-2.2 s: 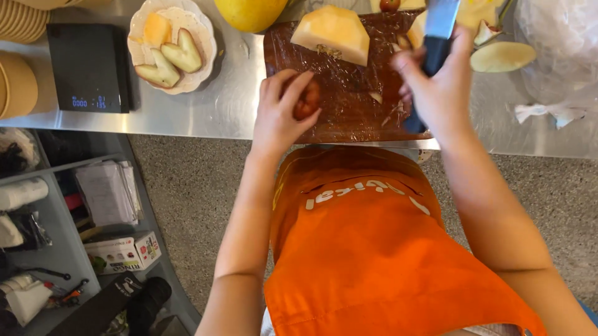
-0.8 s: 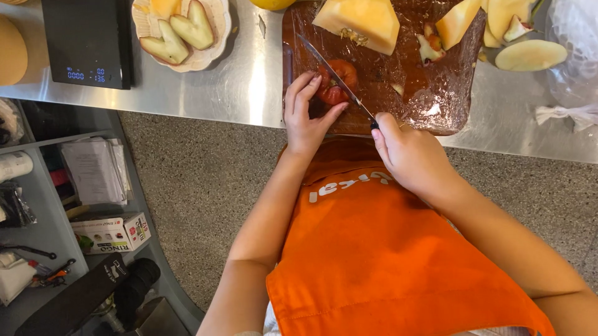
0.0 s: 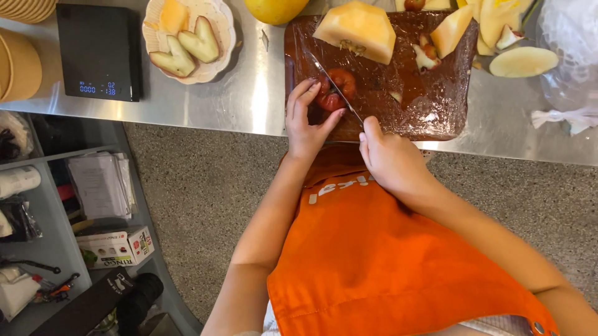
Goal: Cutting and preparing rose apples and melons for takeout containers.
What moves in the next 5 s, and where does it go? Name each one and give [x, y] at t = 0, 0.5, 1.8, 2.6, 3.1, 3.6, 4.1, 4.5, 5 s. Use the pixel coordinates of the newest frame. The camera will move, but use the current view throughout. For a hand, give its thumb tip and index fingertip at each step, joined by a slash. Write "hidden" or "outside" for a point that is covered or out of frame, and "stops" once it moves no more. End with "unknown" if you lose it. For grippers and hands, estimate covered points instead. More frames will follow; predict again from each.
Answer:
large knife with black handle: [348, 105] [351, 104] [381, 95] [424, 98] [594, 131] outside outside outside outside
red rose apple half: [329, 94] [332, 91] [302, 115] [291, 86] [513, 78] [597, 89] outside outside outside
red rose apple half: [343, 82] [347, 80] [361, 85] [356, 80] stops
left hand: [342, 109]/[316, 84] [326, 97]/[302, 58] [316, 129]/[282, 89] [274, 88]/[272, 54] [484, 41]/[529, 41] outside outside outside outside
right hand: [362, 137]/[372, 133] [361, 134]/[373, 128] [397, 129]/[399, 123] [429, 135]/[421, 126] [579, 181]/[560, 166] outside outside outside outside

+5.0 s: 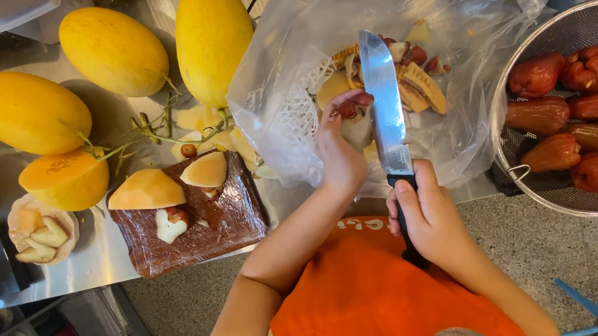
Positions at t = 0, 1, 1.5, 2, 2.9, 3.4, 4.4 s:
large knife with black handle: [393, 147] [386, 145] [376, 151] [418, 142] [371, 145] [368, 146] [367, 135]
left hand: [340, 117]/[360, 94] [342, 116]/[361, 98] [330, 117]/[353, 101] [337, 108]/[368, 100] [315, 98]/[362, 89] [312, 97]/[359, 92] [327, 101]/[369, 100]
right hand: [397, 183]/[399, 181] [389, 175]/[390, 174] [380, 182]/[381, 174] [422, 185]/[420, 181] [381, 190]/[395, 170] [380, 188]/[393, 173] [376, 176]/[388, 162]

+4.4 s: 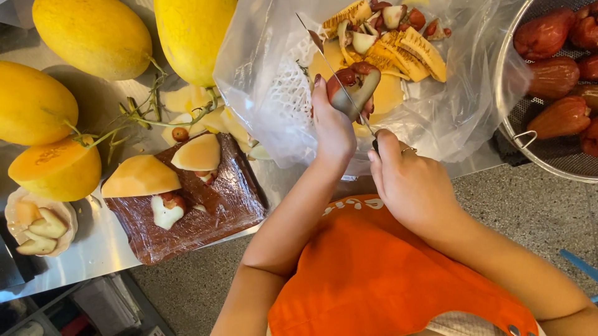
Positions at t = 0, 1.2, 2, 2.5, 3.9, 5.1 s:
large knife with black handle: [361, 114] [379, 121] [432, 113] [426, 116] [413, 136] [401, 132]
red rose apple half: [355, 90] [366, 90] [359, 96] [361, 98] [367, 100] [382, 100]
left hand: [318, 80]/[362, 76] [336, 78]/[370, 85] [317, 72]/[378, 86] [323, 84]/[377, 89] [349, 88]/[376, 101] [362, 91]/[381, 111]
right hand: [372, 156]/[384, 140] [384, 154]/[400, 143] [451, 148]/[429, 144] [440, 150]/[424, 149] [428, 158]/[425, 162] [405, 162]/[401, 160]

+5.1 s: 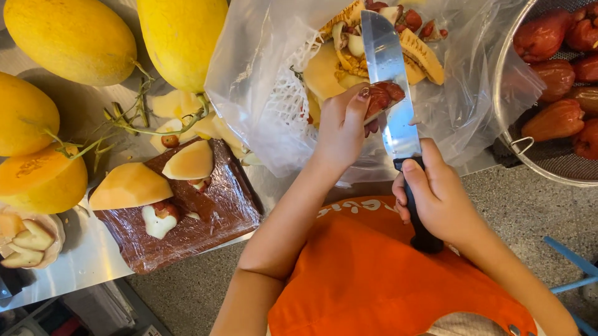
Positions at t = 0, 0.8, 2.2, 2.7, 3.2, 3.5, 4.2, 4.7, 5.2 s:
large knife with black handle: [400, 133] [402, 140] [401, 123] [388, 118] [375, 120] [382, 119] [509, 99] [281, 171] [238, 192]
red rose apple half: [381, 100] [378, 105] [362, 97] [381, 90] [366, 90] [369, 91] [337, 103] [148, 256] [118, 240]
left hand: [362, 91]/[380, 111] [359, 93]/[375, 114] [341, 80]/[375, 102] [353, 80]/[378, 94] [334, 77]/[375, 75] [335, 81]/[367, 90] [298, 75]/[352, 60] [172, 238]/[133, 234] [139, 231]/[98, 233]
right hand: [404, 163]/[399, 161] [415, 158]/[401, 164] [408, 166]/[410, 149] [394, 159]/[410, 146] [385, 159]/[400, 148] [396, 161]/[412, 151] [505, 137]/[499, 127] [293, 210]/[292, 193] [247, 223]/[249, 215]

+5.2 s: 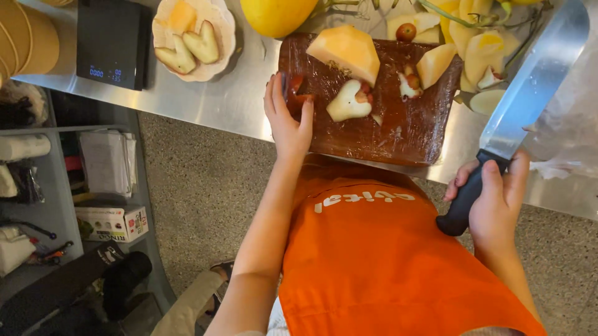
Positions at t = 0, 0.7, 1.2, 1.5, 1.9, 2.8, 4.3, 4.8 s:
large knife with black handle: [512, 123] [458, 134] [427, 150] [448, 141] [401, 139] [478, 183] outside outside
red rose apple half: [296, 96] [309, 83] stops
red rose apple half: [350, 101] [371, 106] [375, 109] [370, 110] [362, 101] [451, 111] outside outside
left hand: [310, 101]/[278, 76] [364, 114]/[358, 96] [376, 132]/[377, 88] [367, 129]/[363, 96] [364, 120]/[344, 80] [436, 75]/[473, 73] outside outside
right hand: [489, 160]/[491, 153] [439, 173]/[446, 164] [422, 183]/[428, 175] [436, 175]/[439, 165] [405, 173]/[412, 161] [475, 220]/[469, 211] outside outside

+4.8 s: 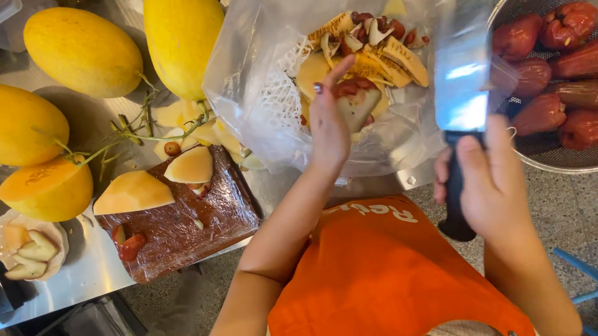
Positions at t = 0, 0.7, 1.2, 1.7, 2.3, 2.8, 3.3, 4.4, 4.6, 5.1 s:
large knife with black handle: [462, 107] [376, 145] [376, 139] [372, 126] [461, 86] [404, 119] [234, 205] [212, 219] [191, 217] [199, 206]
red rose apple half: [128, 243] [128, 243] [128, 243] [128, 243] [128, 243] [128, 243] [127, 243] [31, 255] [46, 240] [51, 220]
red rose apple half: [356, 103] [358, 101] [361, 98] [371, 107] [368, 106] [272, 164] [133, 255] [28, 270] [23, 246] [28, 235]
left hand: [330, 84]/[356, 61] [305, 86]/[359, 73] [313, 90]/[351, 76] [329, 100]/[360, 91] [327, 83]/[382, 91] [239, 172]/[266, 131] [143, 248]/[98, 257] outside/[6, 263] [54, 235]/[3, 240] [10, 235]/outside
right hand: [465, 137]/[454, 133] [397, 187]/[399, 162] [391, 177]/[395, 155] [383, 164]/[392, 153] [468, 118]/[479, 99] [417, 154]/[391, 139] [248, 242]/[247, 222] [220, 250]/[223, 236] [201, 249]/[202, 235] [205, 239]/[211, 223]

